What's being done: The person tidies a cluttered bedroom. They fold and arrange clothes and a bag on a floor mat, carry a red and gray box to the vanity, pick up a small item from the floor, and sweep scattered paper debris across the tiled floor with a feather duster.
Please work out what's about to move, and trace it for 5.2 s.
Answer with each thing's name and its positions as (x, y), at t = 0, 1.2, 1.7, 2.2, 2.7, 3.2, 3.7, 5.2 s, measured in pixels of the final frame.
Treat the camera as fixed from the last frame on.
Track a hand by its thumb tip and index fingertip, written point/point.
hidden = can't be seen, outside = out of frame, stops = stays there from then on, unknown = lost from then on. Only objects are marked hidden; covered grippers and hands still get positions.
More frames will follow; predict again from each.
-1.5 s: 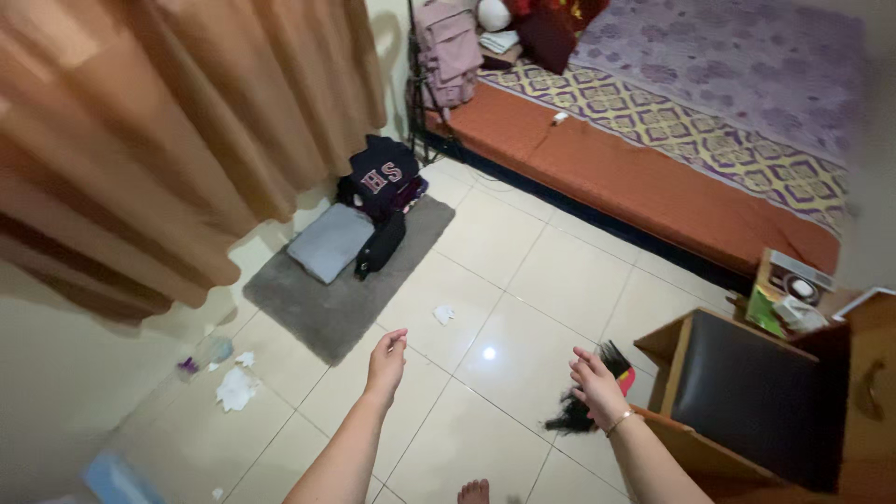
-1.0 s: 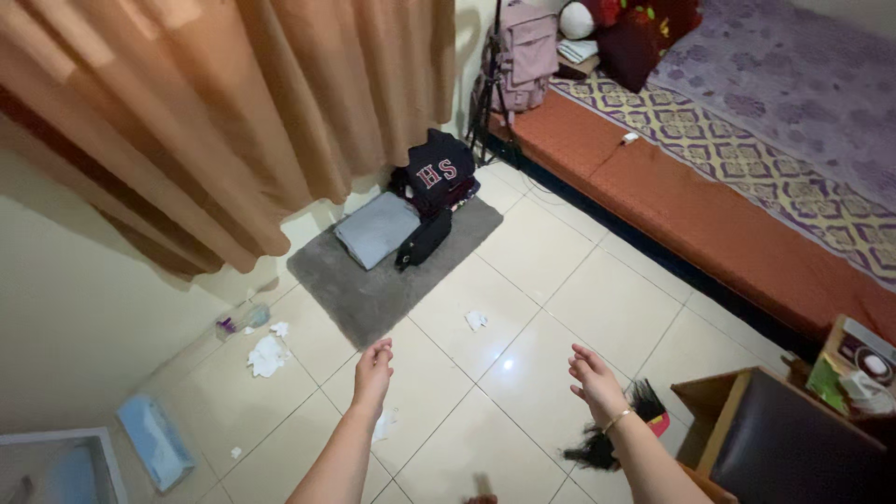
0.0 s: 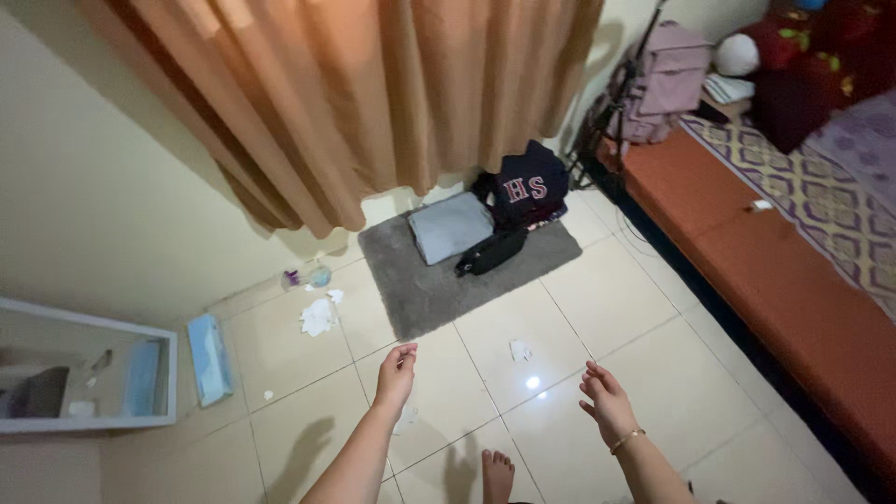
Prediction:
clear spray bottle with purple nozzle: (308, 277) (308, 277) (308, 277) (308, 277) (308, 277) (308, 277) (308, 277) (323, 247)
left hand: (413, 353)/(417, 348) (347, 293)/(350, 289) (289, 278)/(292, 274) (258, 276)/(261, 273) (239, 264)/(241, 263) (231, 253)/(233, 253) (235, 261)/(234, 259) (252, 290)/(250, 289)
right hand: (590, 377)/(587, 365) (471, 243)/(469, 238) (405, 228)/(405, 222) (365, 216)/(365, 211) (335, 205)/(335, 203) (301, 198)/(299, 195) (293, 214)/(291, 208) (324, 251)/(317, 242)

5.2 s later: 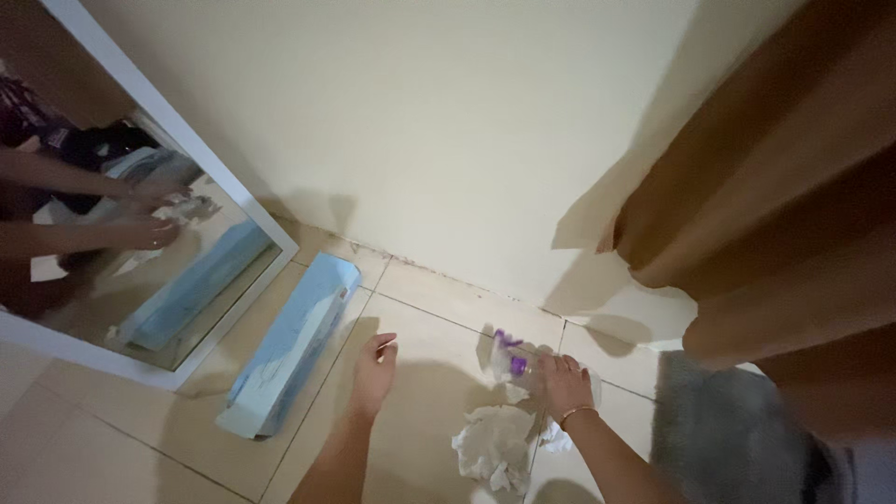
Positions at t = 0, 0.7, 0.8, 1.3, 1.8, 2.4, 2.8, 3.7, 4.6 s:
clear spray bottle with purple nozzle: (546, 372) (646, 353) (646, 349) (641, 331) (607, 363) stops
long light blue box: (290, 346) (290, 346) (290, 346) (290, 346) (290, 346) (285, 316) (294, 323) (405, 345) (590, 409)
left hand: (391, 349)/(391, 339) (446, 346)/(447, 337) (449, 347)/(450, 338) (443, 345)/(444, 337) (420, 336)/(415, 322) (281, 390)/(223, 355) (297, 400)/(239, 378) (449, 380)/(456, 379) (490, 355)/(457, 332)
right hand: (543, 385)/(545, 355) (635, 366)/(673, 366) (635, 362)/(674, 361) (638, 340)/(676, 342) (584, 367)/(605, 370) (501, 348)/(512, 336) (492, 352)/(502, 338) (466, 369)/(468, 363) (682, 448)/(663, 453)

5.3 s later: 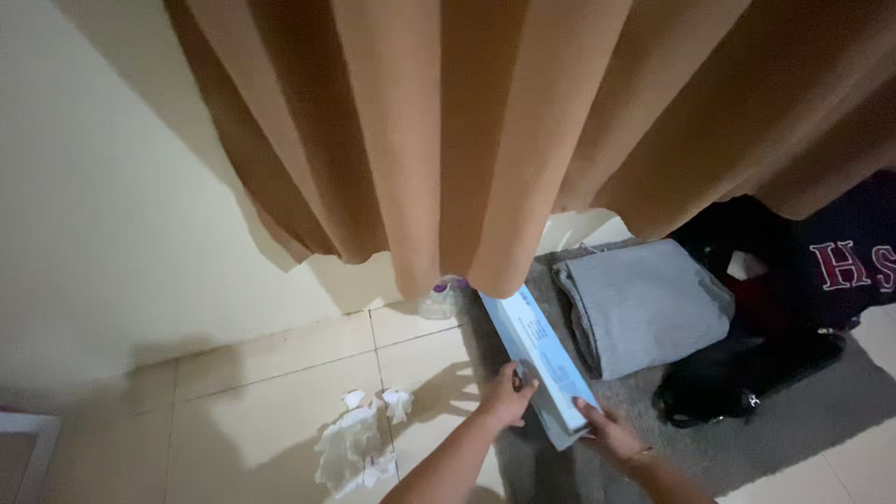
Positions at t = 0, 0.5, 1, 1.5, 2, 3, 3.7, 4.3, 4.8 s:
long light blue box: (536, 357) (525, 351) (571, 372) stops
left hand: (538, 384)/(518, 361) (543, 404)/(521, 374) (537, 384)/(509, 373) (598, 359)/(579, 343) (647, 385)/(606, 331) outside unknown
right hand: (581, 398)/(578, 409) (556, 404)/(560, 387) (609, 391)/(613, 378) (720, 391)/(726, 360) outside unknown

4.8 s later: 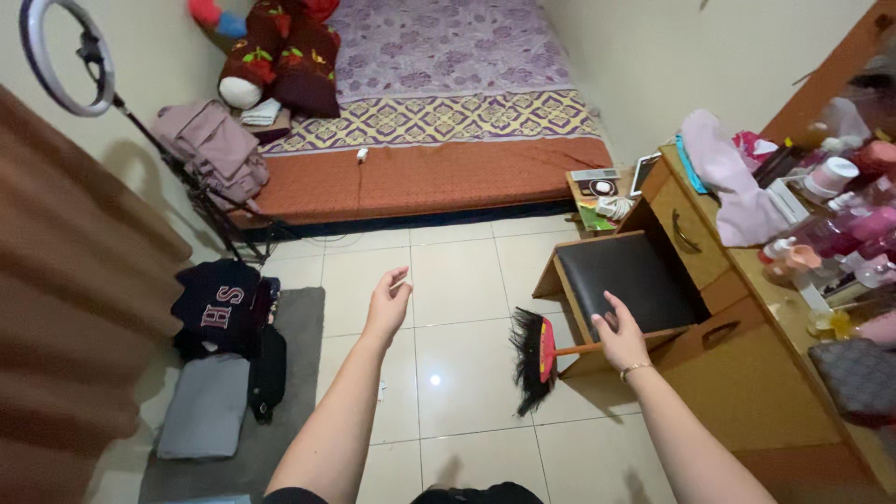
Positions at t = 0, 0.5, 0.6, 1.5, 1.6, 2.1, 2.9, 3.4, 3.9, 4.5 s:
red broom with black bristles and orange handle: (540, 357) (540, 357) (540, 357) (540, 357) (540, 357) (540, 357) (552, 362) (548, 372) (516, 271) (576, 228)
left hand: (410, 284)/(407, 269) (468, 276)/(466, 264) (477, 271)/(476, 260) (534, 252)/(531, 242) (539, 258)/(535, 249) (550, 284)/(545, 276) (530, 308)/(523, 302) (522, 303)/(515, 297) (493, 273)/(488, 269) (468, 229)/(464, 226)
right hand: (594, 318)/(607, 293) (650, 326)/(653, 304) (656, 326)/(659, 306) (645, 315)/(650, 292) (645, 318)/(649, 293) (636, 346)/(634, 335) (603, 359)/(599, 355) (590, 341)/(602, 344) (574, 271)/(577, 276) (585, 212)/(581, 208)

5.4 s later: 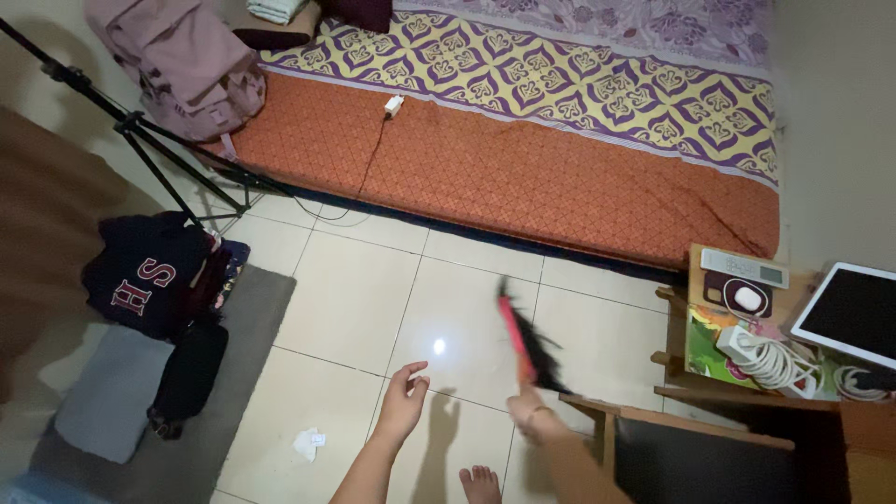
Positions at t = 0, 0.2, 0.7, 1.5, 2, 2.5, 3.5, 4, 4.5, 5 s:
red broom with black bristles and orange handle: (521, 340) (457, 345) (609, 322) (475, 294) (410, 277) (466, 261) (389, 282) (347, 384) (333, 375) (369, 228)
left hand: (425, 380)/(425, 366) (419, 368)/(418, 353) (406, 341)/(405, 327) (405, 332)/(403, 319) (379, 342)/(378, 331) (362, 349)/(360, 337) (332, 392)/(329, 382) (315, 417)/(312, 406) (305, 444)/(301, 434) (288, 445)/(285, 436)
right hand: (503, 402)/(503, 383) (502, 410)/(503, 388) (663, 377)/(660, 364) (495, 365)/(493, 347) (503, 356)/(502, 344) (477, 335)/(489, 316) (472, 317)/(469, 304) (400, 439)/(396, 415) (466, 331)/(458, 328) (410, 236)/(412, 235)

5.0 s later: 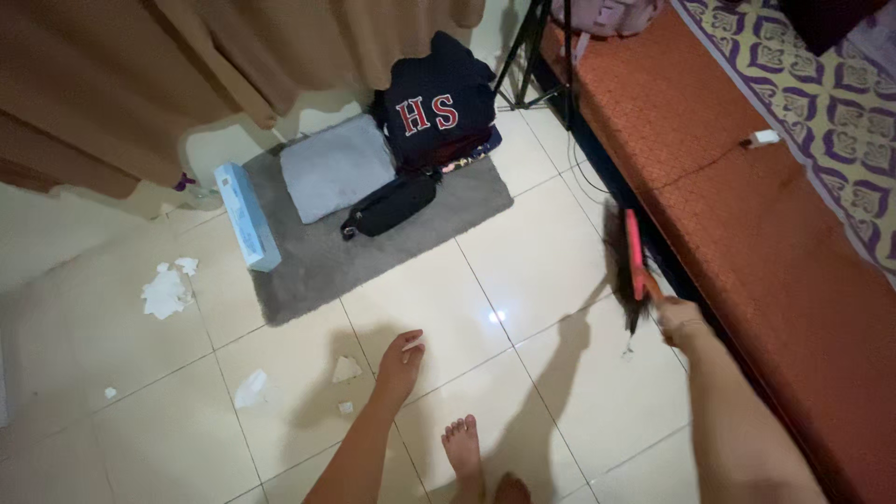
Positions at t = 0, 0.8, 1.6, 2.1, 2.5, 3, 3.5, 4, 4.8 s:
red broom with black bristles and orange handle: (630, 258) (391, 316) (524, 236) (372, 286) (253, 397) (268, 314) (155, 431) (273, 404) (204, 356)
crumpled white tissue: (346, 368) (346, 368) (346, 368) (346, 368) (267, 440) outside stops
crumpled white tissue: (251, 389) (251, 389) (251, 389) (251, 389) (251, 389) (251, 389) (80, 503) outside outside
left hand: (421, 347)/(420, 335) (379, 308)/(379, 295) (325, 308)/(323, 298) (283, 367)/(277, 359) (250, 417)/(245, 409) (218, 482)/(213, 474) outside outside outside
right hand: (658, 305)/(655, 301) (477, 361)/(475, 351) (528, 272)/(542, 269) (380, 352)/(388, 315) (344, 361)/(337, 356) (284, 345)/(301, 346) (285, 402)/(279, 383) (334, 439)/(329, 422) (252, 356)/(249, 349)

